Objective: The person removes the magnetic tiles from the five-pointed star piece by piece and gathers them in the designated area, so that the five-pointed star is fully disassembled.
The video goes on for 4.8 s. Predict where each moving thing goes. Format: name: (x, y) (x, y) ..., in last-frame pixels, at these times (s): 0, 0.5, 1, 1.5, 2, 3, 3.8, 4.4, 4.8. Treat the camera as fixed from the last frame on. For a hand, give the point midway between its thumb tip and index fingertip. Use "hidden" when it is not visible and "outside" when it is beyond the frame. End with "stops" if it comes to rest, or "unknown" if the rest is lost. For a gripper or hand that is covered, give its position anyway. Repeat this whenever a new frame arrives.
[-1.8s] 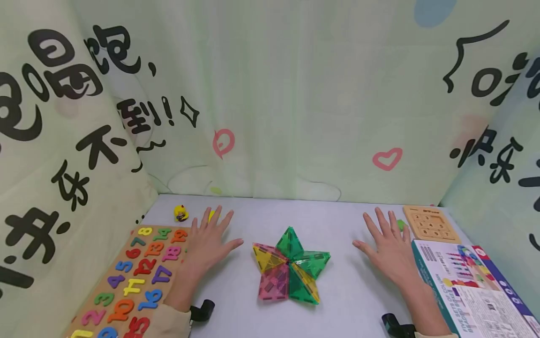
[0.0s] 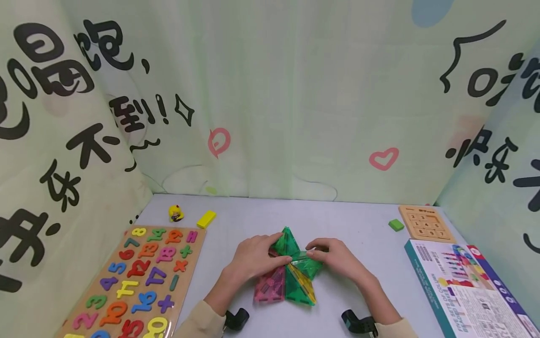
green triangular magnetic tile: (306, 255) (306, 255) (305, 252) (306, 249) (311, 246) (324, 215) stops
left hand: (293, 243) (289, 246) (289, 252) stops
right hand: (312, 248) (318, 249) (318, 248) (321, 245) (325, 240) (341, 214) (344, 220) (325, 246) (323, 257)

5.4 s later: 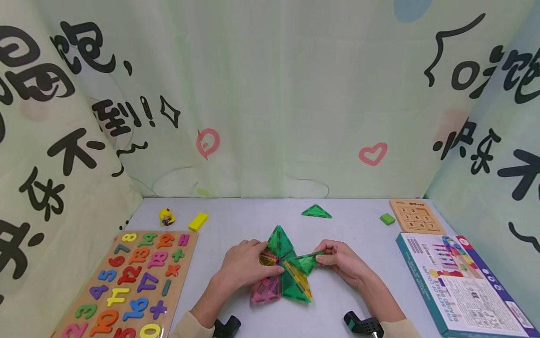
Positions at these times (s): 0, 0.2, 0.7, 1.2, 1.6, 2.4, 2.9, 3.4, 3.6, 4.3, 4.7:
green triangular magnetic tile: (307, 261) (308, 260) (312, 241) (314, 229) stops
right hand: (319, 255) (320, 253) (327, 234) (331, 223) (333, 220) (320, 241) (306, 257) stops

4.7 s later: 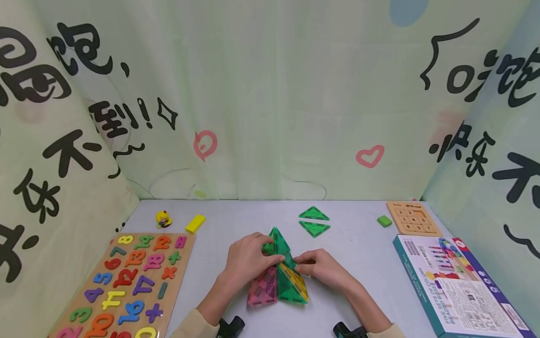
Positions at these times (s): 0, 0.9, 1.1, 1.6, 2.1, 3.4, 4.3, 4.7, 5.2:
green triangular magnetic tile: (289, 262) (306, 254) (309, 251) (314, 248) hidden (315, 247) stops
yellow triangular magnetic tile: (295, 280) (295, 280) (295, 280) (295, 280) (295, 280) (296, 286) (300, 282) (323, 254) (354, 231)
right hand: (300, 262) (318, 255) (321, 252) (328, 250) (309, 246) (294, 278) (301, 266) (319, 241) (361, 223)

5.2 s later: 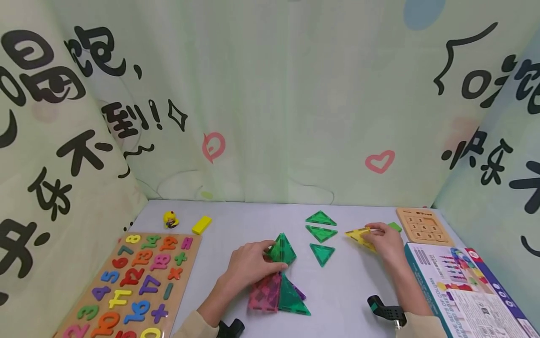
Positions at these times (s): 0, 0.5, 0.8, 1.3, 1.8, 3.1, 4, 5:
green triangular magnetic tile: (289, 300) (289, 300) (289, 300) (289, 300) (289, 300) (351, 257) (352, 250) (352, 250)
right hand: (369, 229) (379, 228) (363, 228) (307, 286) (297, 291) (354, 247) (317, 272) (305, 290)

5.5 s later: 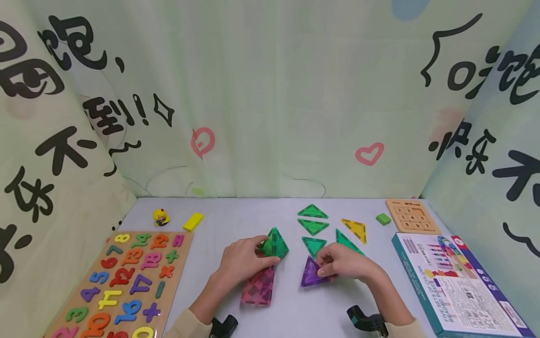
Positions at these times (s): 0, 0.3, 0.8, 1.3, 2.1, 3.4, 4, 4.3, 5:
purple triangular magnetic tile: (311, 275) (330, 266) stops
green triangular magnetic tile: (280, 244) (280, 244) (280, 244) (280, 244) (282, 238) (276, 211) stops
green triangular magnetic tile: (269, 244) (269, 244) (269, 244) (269, 244) (269, 244) (269, 246) (269, 247) (272, 245) (280, 233)
right hand: (325, 270) (341, 264) (343, 255) (296, 240) (291, 224) (281, 243) (281, 246) (283, 244) (290, 222)

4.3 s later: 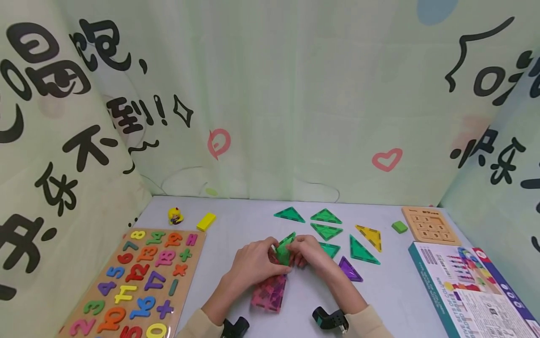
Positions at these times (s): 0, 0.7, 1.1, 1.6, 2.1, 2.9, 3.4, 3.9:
green triangular magnetic tile: (285, 249) (293, 236) (287, 230) stops
right hand: (296, 248) (302, 226) (297, 217) (298, 239) (297, 255) (297, 246) (292, 246) (303, 239)

